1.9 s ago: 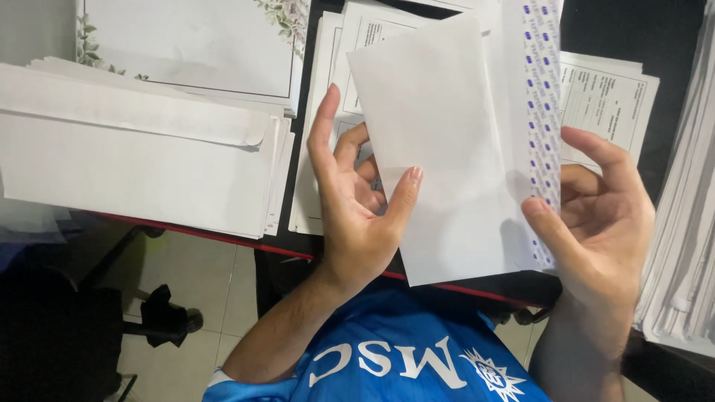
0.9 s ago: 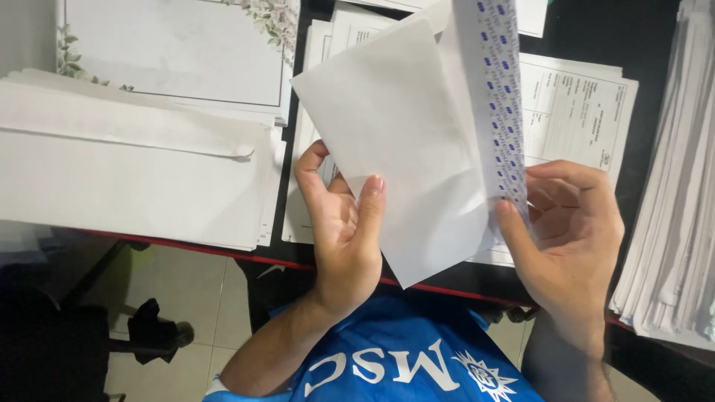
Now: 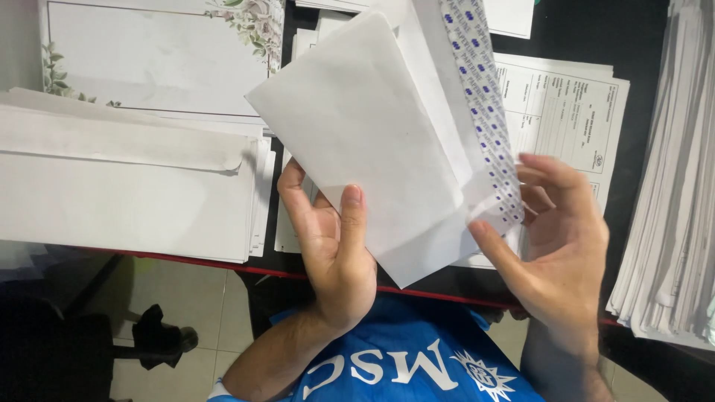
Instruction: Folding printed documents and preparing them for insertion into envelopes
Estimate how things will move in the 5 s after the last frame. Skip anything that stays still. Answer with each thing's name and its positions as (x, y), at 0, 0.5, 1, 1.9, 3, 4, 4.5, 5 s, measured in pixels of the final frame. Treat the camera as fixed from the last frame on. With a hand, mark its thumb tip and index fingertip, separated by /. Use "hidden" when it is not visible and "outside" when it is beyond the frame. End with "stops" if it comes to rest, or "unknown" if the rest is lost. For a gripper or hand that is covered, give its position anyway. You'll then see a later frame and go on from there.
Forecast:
white envelope: (393, 140) (337, 167) (119, 207) (111, 192) (102, 194) (106, 183) stops
left hand: (353, 190)/(313, 150) (332, 235)/(264, 192) (44, 267)/outside (54, 211)/outside (132, 202)/(69, 137) (135, 177)/(41, 105) (114, 172)/(60, 106) (114, 176)/(49, 106)
right hand: (477, 231)/(519, 161) (448, 234)/(479, 185) (265, 206)/(265, 146) (216, 267)/(118, 168) (150, 282)/(97, 182) (190, 278)/(144, 201) (70, 283)/(38, 154) (134, 299)/(94, 184)

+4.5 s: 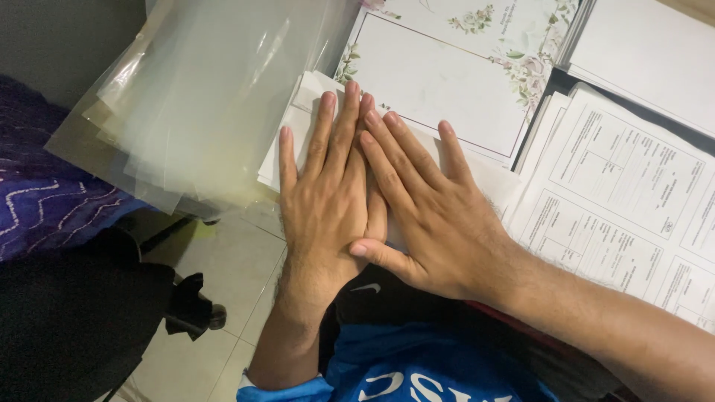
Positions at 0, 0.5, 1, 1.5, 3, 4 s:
printed sheet with four forms: (665, 246) (665, 246) (665, 246) (665, 246) outside outside
left hand: (379, 163)/(371, 98) (381, 167)/(370, 97) (404, 167)/(377, 94) (577, 325)/(637, 252) (534, 302)/(580, 300) (622, 211)/(592, 177)
right hand: (349, 252)/(361, 134) (394, 284)/(394, 173) (497, 337)/(484, 264) (651, 333)/outside outside outside

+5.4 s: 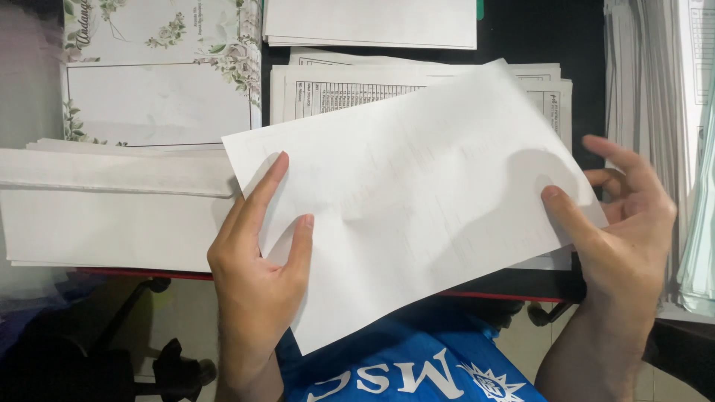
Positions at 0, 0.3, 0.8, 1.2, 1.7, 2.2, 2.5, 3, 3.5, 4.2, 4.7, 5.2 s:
printed sheet with four forms: (402, 201) (399, 201) (400, 201) (396, 217) (418, 268) (421, 279) (418, 284) (420, 284) (419, 286) (419, 288) (447, 252) (468, 237)
left hand: (303, 213)/(282, 161) (306, 219)/(274, 160) (346, 206)/(264, 138) (384, 215)/(307, 124) (401, 258)/(405, 182) (404, 245)/(407, 201) (398, 230)/(393, 243) (403, 230)/(391, 245) (401, 230)/(388, 248) (402, 232)/(387, 249) (375, 237)/(377, 186) (372, 218)/(376, 175)
right hand: (547, 193)/(589, 142) (544, 193)/(554, 171) (460, 256)/(455, 233) (381, 380)/(384, 306) (455, 213)/(450, 200) (429, 221)/(426, 210) (424, 222)/(424, 218) (423, 224)/(424, 220) (422, 225)/(419, 215) (421, 225)/(420, 215) (539, 170)/(540, 166) (598, 154)/(599, 160)

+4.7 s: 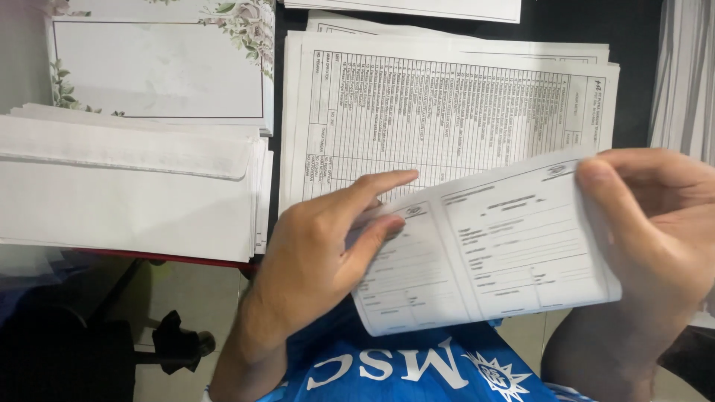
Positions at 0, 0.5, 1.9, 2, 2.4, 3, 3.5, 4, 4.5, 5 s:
printed sheet with four forms: (475, 248) (495, 231) (445, 203) (446, 194) (444, 183) (441, 180) (439, 183) (435, 184) (437, 174) (436, 173)
left hand: (401, 228)/(407, 173) (400, 209)/(408, 162) (364, 154)/(384, 118) (359, 148)/(383, 105) (349, 137)/(383, 97) (384, 142)/(392, 116) (380, 190)/(397, 118) (397, 195)/(409, 123) (425, 208)/(438, 144) (419, 194)/(438, 145)
right hand: (584, 164)/(586, 159) (646, 148)/(644, 156) (558, 143)/(564, 137) (560, 133)/(567, 127) (545, 127)/(555, 123) (536, 120)/(541, 121) (530, 127)/(528, 116) (509, 160)/(513, 146) (413, 201)/(449, 111) (418, 186)/(455, 112)

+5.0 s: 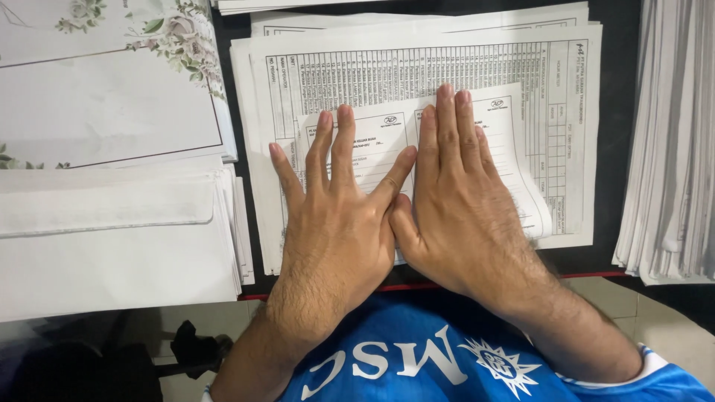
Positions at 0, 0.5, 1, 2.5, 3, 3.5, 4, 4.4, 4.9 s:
left hand: (402, 201)/(414, 145) (390, 208)/(412, 146) (391, 202)/(407, 141) (409, 217)/(411, 144) (410, 227)/(411, 145) (413, 236)/(410, 145) stops
right hand: (400, 193)/(427, 107) (409, 193)/(430, 109) (398, 201)/(429, 108) (426, 197)/(462, 112) (400, 200)/(409, 117) (438, 249)/(445, 139) (501, 246)/(501, 160) (525, 247)/(511, 162) (460, 256)/(462, 129)

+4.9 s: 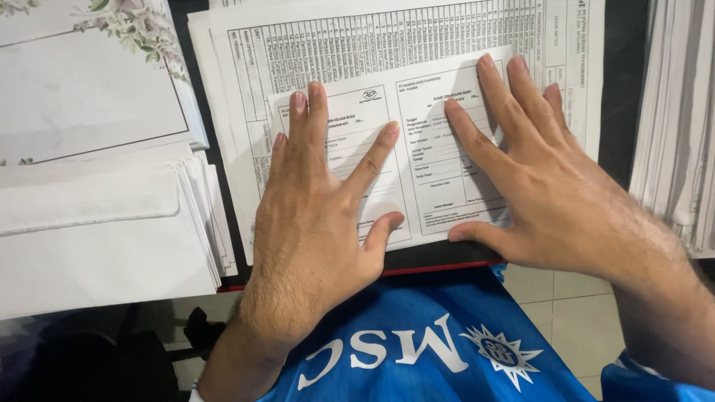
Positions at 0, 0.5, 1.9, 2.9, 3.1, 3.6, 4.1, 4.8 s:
left hand: (399, 217)/(392, 121) (404, 218)/(390, 120) (349, 264)/(391, 117) (318, 260)/(392, 119) (313, 273)/(390, 120) (311, 275)/(391, 119) (380, 236)/(330, 101) (368, 187)/(305, 98)
right hand: (453, 239)/(448, 102) (388, 249)/(392, 93) (423, 251)/(403, 113) (367, 263)/(395, 109) (420, 257)/(437, 112) (532, 225)/(514, 121) (529, 226)/(510, 111) (523, 228)/(508, 115)

